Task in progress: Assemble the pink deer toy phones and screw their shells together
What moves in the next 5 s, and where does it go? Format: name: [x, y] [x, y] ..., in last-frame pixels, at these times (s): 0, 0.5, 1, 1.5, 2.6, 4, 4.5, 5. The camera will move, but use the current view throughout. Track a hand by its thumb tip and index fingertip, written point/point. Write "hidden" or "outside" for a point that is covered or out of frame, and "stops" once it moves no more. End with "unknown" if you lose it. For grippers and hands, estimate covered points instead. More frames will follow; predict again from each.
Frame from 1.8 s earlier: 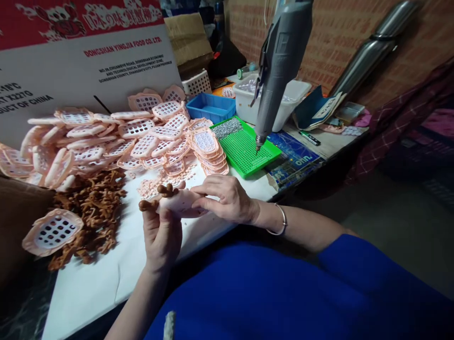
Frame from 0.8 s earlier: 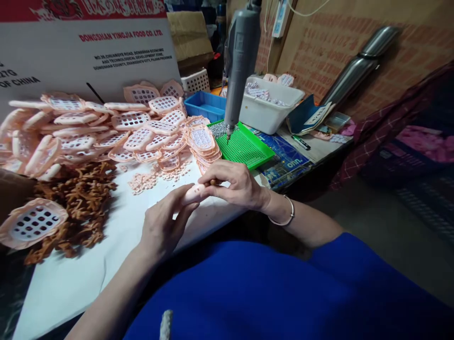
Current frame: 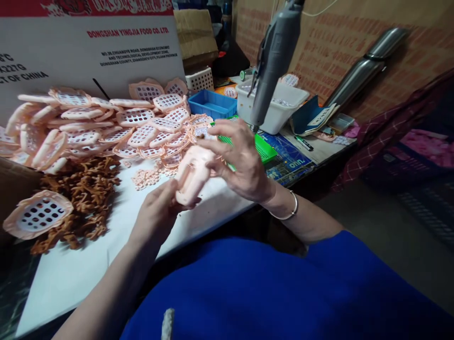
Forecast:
pink deer toy phone with brown antlers: [194, 176] [186, 198] [202, 200] [210, 190] [226, 193] stops
grey electric screwdriver: [274, 64] [274, 64] [274, 64] [246, 57] [291, 98] hidden [297, 87] [292, 99]
left hand: [181, 178]/[186, 182] [188, 185]/[185, 190] [209, 193]/[203, 200] [218, 181]/[212, 181] [232, 179]/[225, 178] stops
right hand: [206, 168]/[195, 155] [187, 199]/[178, 193] [195, 235]/[185, 222] [253, 88]/[234, 106] [260, 115]/[265, 120] unknown

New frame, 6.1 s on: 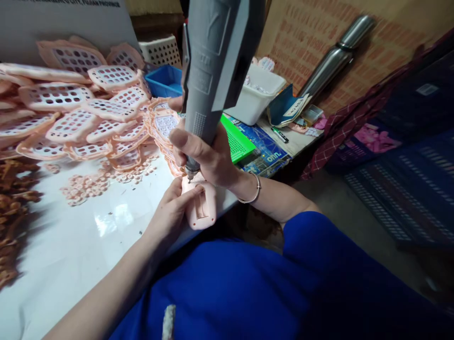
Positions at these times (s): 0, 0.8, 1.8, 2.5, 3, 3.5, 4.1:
pink deer toy phone with brown antlers: [199, 201] [180, 200] [169, 190] stops
grey electric screwdriver: [215, 66] [271, 67] [285, 47] [219, 83] [249, 50] [263, 83] [261, 88]
left hand: [207, 185]/[199, 177] [192, 196]/[186, 187] [173, 192]/[167, 171] [174, 187]/[168, 170] [174, 191]/[171, 170] [173, 192]/[172, 172] [170, 193]/[168, 173]
right hand: [153, 138]/[170, 124] [233, 92]/[240, 93] [234, 88]/[236, 82] [147, 170]/[169, 155] [191, 133]/[194, 126] [230, 101]/[238, 107] [224, 108]/[238, 110]

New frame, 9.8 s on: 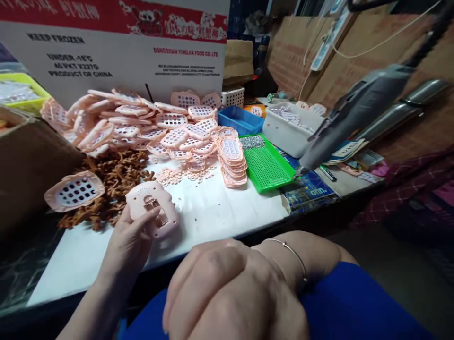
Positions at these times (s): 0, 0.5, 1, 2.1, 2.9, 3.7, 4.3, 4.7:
pink deer toy phone with brown antlers: [152, 208] [87, 243] [144, 230] hidden hidden hidden hidden hidden
left hand: [164, 205]/[154, 194] [75, 212]/[105, 216] [154, 243]/[143, 225] outside/[42, 325] outside outside outside outside

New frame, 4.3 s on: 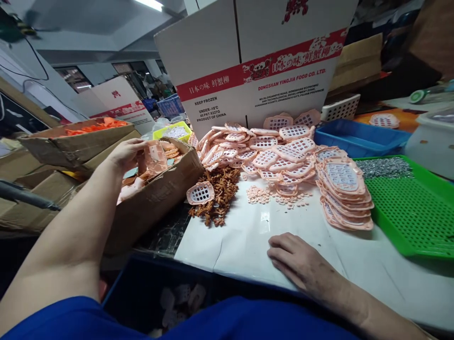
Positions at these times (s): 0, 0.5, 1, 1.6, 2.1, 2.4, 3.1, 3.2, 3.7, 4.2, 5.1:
pink phone back shell: [155, 157] [161, 157] [154, 147] [138, 118] [251, 206] [306, 239] [327, 259] stops
green circuit board: hidden hidden hidden [148, 156] [241, 254] [281, 257] [287, 259] stops
small round speaker: hidden hidden hidden hidden hidden hidden [269, 241] [269, 241] [269, 241] [272, 233] [335, 257]
left hand: [149, 136]/[150, 137] [155, 147]/[155, 149] [142, 131]/[143, 131] [126, 103]/[123, 107] [252, 188]/[242, 184] [307, 223]/[294, 214] [284, 273]/[278, 229] [282, 271]/[275, 228] [277, 266]/[269, 223] [277, 265]/[267, 223] [283, 268]/[277, 222]
right hand: [274, 254]/[270, 261] [274, 253]/[269, 261] [274, 253]/[269, 261] [275, 254]/[265, 255] [285, 249]/[281, 201] [313, 251]/[314, 212] [344, 255]/[337, 233] [336, 249]/[324, 235] [280, 228]/[274, 229] [271, 235]/[269, 235] [354, 256]/[339, 260]

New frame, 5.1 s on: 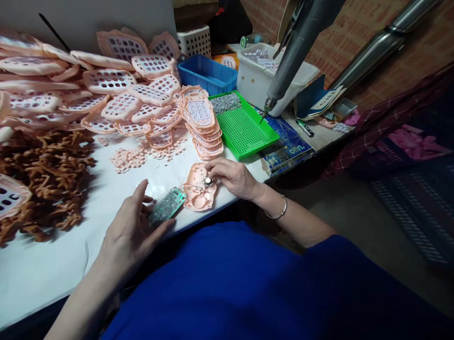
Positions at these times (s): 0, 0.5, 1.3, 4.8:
green circuit board: [167, 206] [165, 204] [192, 194] hidden
left hand: [169, 216]/[148, 178] [169, 213]/[140, 177] [197, 198]/[176, 171] unknown
right hand: [216, 174]/[208, 182] [213, 176]/[204, 173] [214, 182]/[206, 172] [182, 201]/[171, 209]

